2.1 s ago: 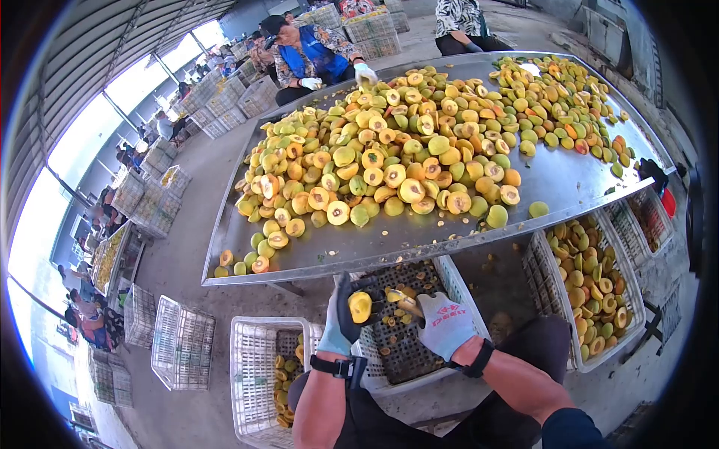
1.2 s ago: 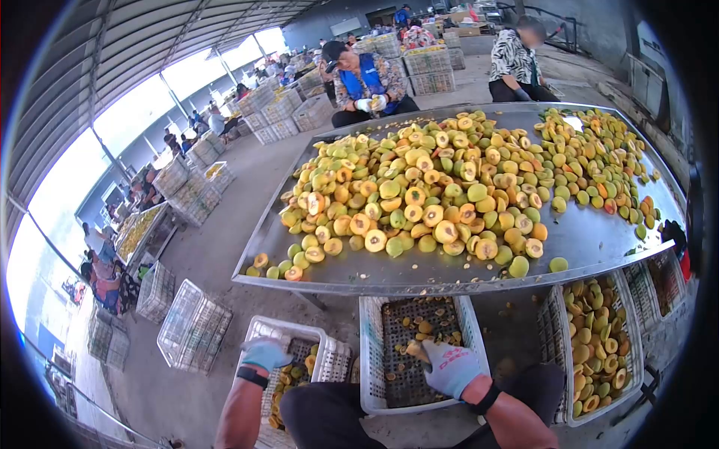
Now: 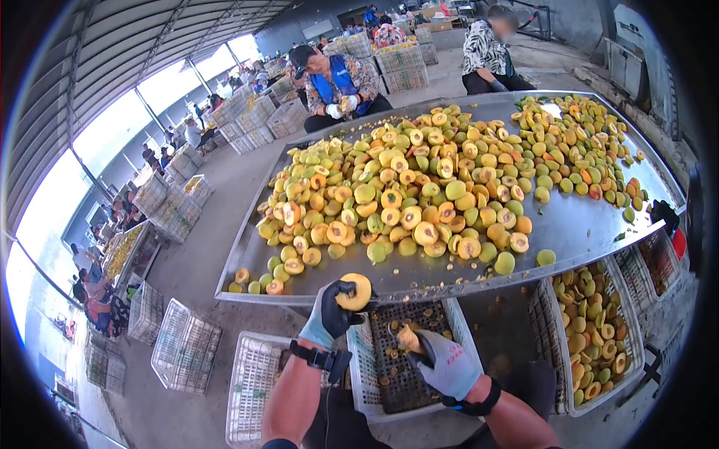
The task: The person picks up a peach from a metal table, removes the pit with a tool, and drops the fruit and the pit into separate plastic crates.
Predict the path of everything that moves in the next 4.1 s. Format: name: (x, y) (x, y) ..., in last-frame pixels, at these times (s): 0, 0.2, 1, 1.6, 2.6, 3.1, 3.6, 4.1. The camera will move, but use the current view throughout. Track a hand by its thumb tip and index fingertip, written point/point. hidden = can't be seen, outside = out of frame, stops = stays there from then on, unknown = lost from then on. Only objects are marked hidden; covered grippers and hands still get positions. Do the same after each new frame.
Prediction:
wooden-handled pitting tool: (408, 338) (397, 343) (395, 344) (394, 351) (390, 352) (392, 346) (395, 349) (403, 347)
yellow peach half: (354, 292) (370, 331) (380, 336) (381, 337) (381, 333) (386, 328) (391, 329) (364, 335)
left hand: (351, 288)/(364, 284) (375, 336)/(374, 314) (378, 327)/(391, 321) (375, 330)/(389, 319) (377, 325)/(381, 316) (382, 321)/(392, 311) (384, 323)/(385, 319) (364, 324)/(370, 316)
right hand: (414, 359)/(416, 339) (403, 366)/(405, 351) (394, 364)/(401, 354) (393, 373)/(395, 353) (385, 371)/(385, 357) (398, 360)/(395, 367) (390, 369)/(393, 354) (422, 363)/(419, 353)

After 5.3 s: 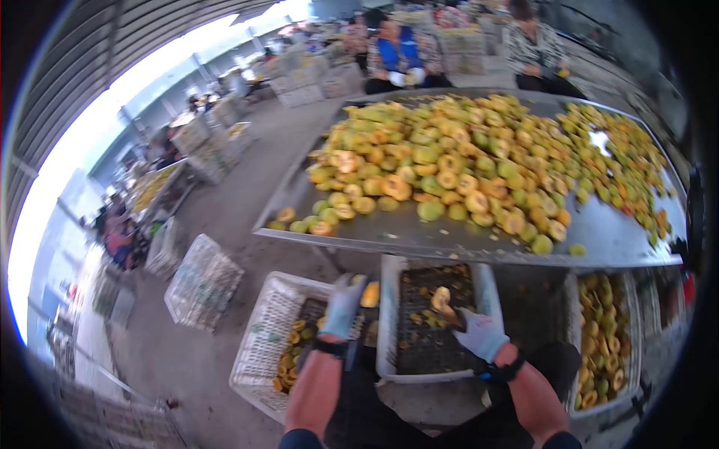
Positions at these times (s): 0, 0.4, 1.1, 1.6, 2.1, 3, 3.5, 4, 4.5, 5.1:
wooden-handled pitting tool: (447, 310) (436, 317) (476, 320) (493, 308) (497, 277) (454, 284) (452, 288) (447, 294) (448, 300) (446, 301)
orange-yellow peach half: (476, 202) (476, 202) (476, 202) (478, 202) (457, 238) (439, 271) (443, 275) (440, 279) (440, 285) (437, 288)
left hand: (372, 285)/(367, 280) (352, 294)/(341, 277) (433, 299)/(426, 283) (479, 200)/(467, 205) (449, 238)/(457, 230) (427, 261)/(445, 256) (437, 266)/(451, 265) (425, 265)/(443, 266) (436, 280)/(443, 279) (431, 274)/(440, 277)
right hand: (454, 330)/(461, 315) (445, 337)/(449, 324) (482, 328)/(484, 325) (505, 321)/(502, 316) (499, 299)/(504, 279) (452, 304)/(459, 291) (453, 309)/(457, 295) (449, 315)/(451, 301) (449, 319)/(453, 309) (450, 318)/(452, 309)

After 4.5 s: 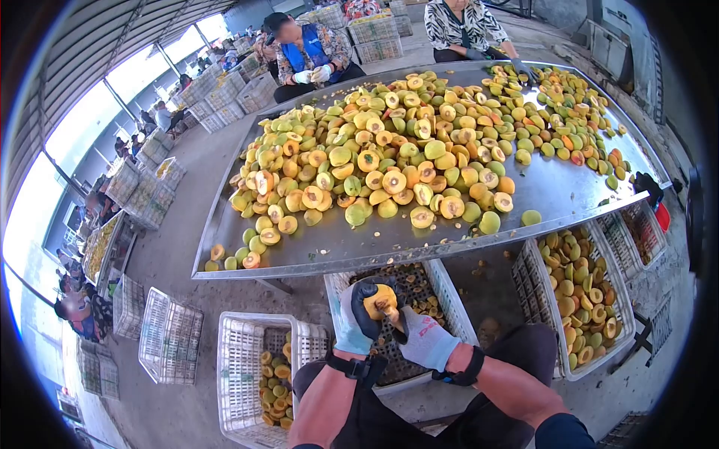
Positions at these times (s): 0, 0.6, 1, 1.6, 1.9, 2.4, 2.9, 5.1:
orange-yellow peach half: (380, 301) (380, 302) (371, 301) (379, 297) (383, 296) (378, 298) (375, 293) (357, 304)
left hand: (374, 296)/(383, 291) (370, 288)/(380, 288) (357, 292)/(374, 284) (365, 292)/(381, 282) (372, 291)/(383, 283) (371, 295)/(380, 286) (365, 291)/(373, 282) (364, 299)/(357, 291)
right hand: (400, 335)/(401, 323) (401, 333)/(401, 322) (384, 342)/(383, 323) (384, 340)/(381, 325) (396, 335)/(395, 317) (388, 337)/(389, 316) (378, 336)/(375, 321) (406, 334)/(407, 322)

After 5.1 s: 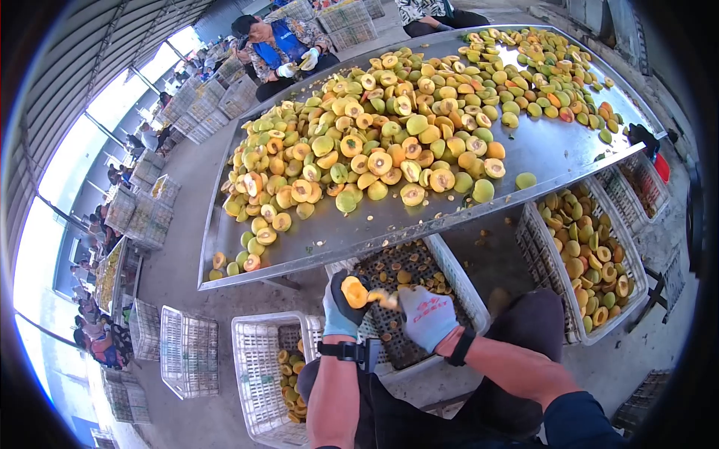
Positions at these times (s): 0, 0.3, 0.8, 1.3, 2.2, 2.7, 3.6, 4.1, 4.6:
wooden-handled pitting tool: (388, 300) (398, 301) (406, 305) (407, 320) (422, 275) (385, 291) (387, 299) (382, 301) (397, 300)
orange-yellow peach half: (354, 292) (373, 316) (362, 318) hidden hidden hidden hidden hidden hidden
yellow-green peach half: (412, 194) (412, 194) (412, 194) (412, 194) (385, 252) (364, 284) (373, 284) (371, 284) (371, 298)
left hand: (362, 285)/(355, 278) (374, 291)/(380, 287) (360, 293)/(367, 290) (308, 269)/(289, 264) (375, 255)/(392, 244) (365, 280)/(369, 269) (360, 271)/(368, 266) (373, 283)/(374, 268) (382, 301)/(380, 284)
right hand: (408, 316)/(408, 303) (416, 312)/(415, 304) (419, 317)/(420, 306) (425, 327)/(422, 320) (428, 297)/(434, 277) (389, 317)/(394, 296) (385, 325)/(378, 305) (386, 321)/(390, 309) (416, 308)/(412, 301)

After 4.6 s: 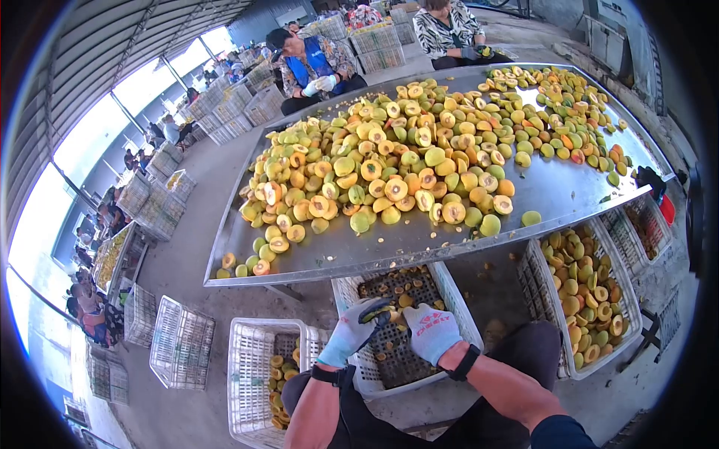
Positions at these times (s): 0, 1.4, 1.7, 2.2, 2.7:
wooden-handled pitting tool: (398, 318) (428, 325) (422, 325) (409, 320) (396, 305)
green peach half: (359, 222) hidden hidden (348, 278) (351, 289)
left hand: (384, 317)/(383, 301) (366, 217)/(354, 215) (361, 216)/(353, 218) (340, 260)/(350, 265) (344, 284)/(347, 275)
right hand: (415, 326)/(412, 320) (438, 341)/(436, 317) (431, 343)/(428, 319) (417, 336)/(410, 307) (396, 321)/(399, 305)

